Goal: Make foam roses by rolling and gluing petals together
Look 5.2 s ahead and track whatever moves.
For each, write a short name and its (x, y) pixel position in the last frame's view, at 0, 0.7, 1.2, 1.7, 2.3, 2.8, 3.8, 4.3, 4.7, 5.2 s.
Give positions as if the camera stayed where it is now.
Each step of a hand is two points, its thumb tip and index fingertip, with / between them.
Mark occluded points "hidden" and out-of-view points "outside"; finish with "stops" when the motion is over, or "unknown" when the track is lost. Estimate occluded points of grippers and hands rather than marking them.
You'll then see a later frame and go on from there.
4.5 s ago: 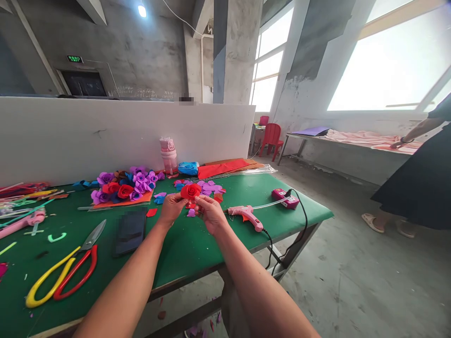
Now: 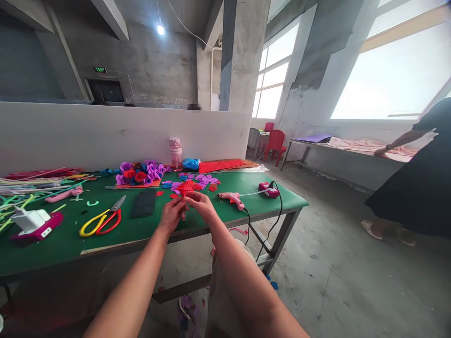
red foam rose: (185, 189) (191, 189) (191, 189) (176, 195) (180, 199) stops
right hand: (184, 198)/(184, 196) (188, 199)/(187, 202) (188, 197)/(188, 200) (189, 195)/(189, 197) (191, 195)/(189, 199) (189, 197)/(192, 201) (184, 202)/(185, 206) (186, 202)/(190, 203) stops

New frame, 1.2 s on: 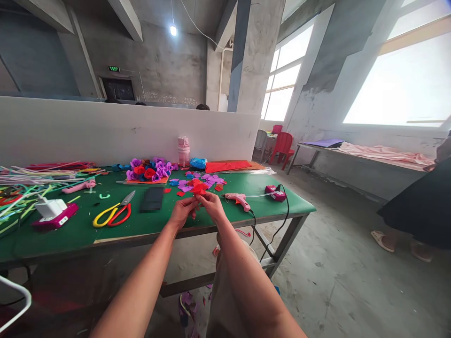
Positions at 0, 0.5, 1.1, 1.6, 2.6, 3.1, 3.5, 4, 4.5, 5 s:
red foam rose: (199, 188) (184, 192) (187, 196) stops
left hand: (199, 202)/(201, 200) (188, 196)/(188, 196) (191, 201)/(190, 199) stops

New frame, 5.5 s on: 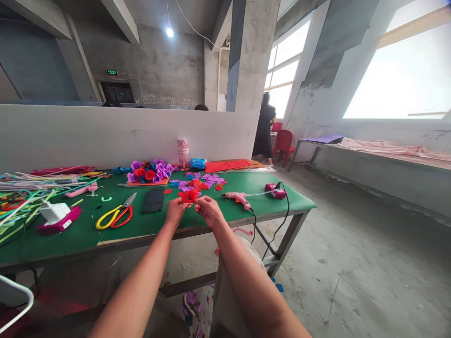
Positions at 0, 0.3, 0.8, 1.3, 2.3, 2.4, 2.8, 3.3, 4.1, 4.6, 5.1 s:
red foam rose: (190, 195) (189, 196) (188, 196) (186, 194) (177, 187) (177, 187) (184, 187) (200, 188) (200, 189) (197, 188) (189, 196)
right hand: (195, 200)/(201, 203) (196, 200)/(200, 202) (199, 197)/(200, 200) (203, 194)/(204, 199) (200, 196)/(202, 202) (200, 196)/(202, 202) (200, 196)/(203, 201) (203, 197)/(203, 193) (208, 194)/(205, 194) (212, 189)/(209, 195) (202, 191)/(198, 198)

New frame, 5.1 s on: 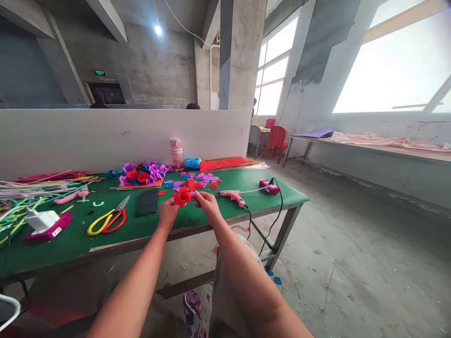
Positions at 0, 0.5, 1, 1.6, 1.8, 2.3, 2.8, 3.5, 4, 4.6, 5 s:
red foam rose: (183, 196) (186, 198) (185, 197) (186, 197) (186, 196) (185, 196) (186, 196) (183, 195) (181, 197) (170, 183) (173, 164)
right hand: (195, 191)/(191, 198) (192, 194)/(192, 198) (195, 191)/(195, 196) (195, 192)/(195, 195) (195, 192)/(196, 197) (193, 196)/(193, 201) (195, 195)/(195, 199) (199, 195)/(197, 200) (191, 206)/(190, 211) (190, 208)/(190, 215) (191, 210)/(191, 217)

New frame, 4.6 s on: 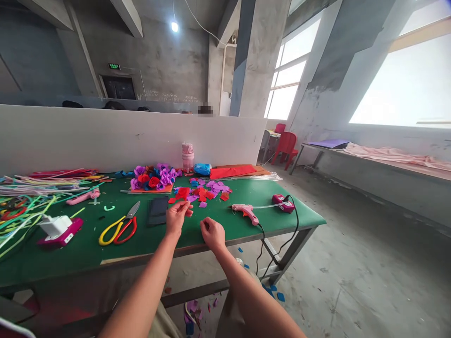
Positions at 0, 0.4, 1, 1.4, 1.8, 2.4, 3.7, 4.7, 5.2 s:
red foam rose: (183, 194) (186, 172) (186, 178) (190, 181) stops
left hand: (190, 201)/(190, 202) (192, 179)/(191, 181) (190, 185)/(191, 187) (191, 187)/(192, 187) (192, 188)/(193, 190) (191, 189)/(192, 191) unknown
right hand: (202, 222)/(202, 229) (203, 225)/(202, 232) (191, 185)/(190, 188) (193, 185)/(193, 182) (191, 186)/(191, 181) (191, 186)/(191, 180) (202, 177)/(196, 184) (198, 178)/(197, 185) (198, 179)/(197, 185)

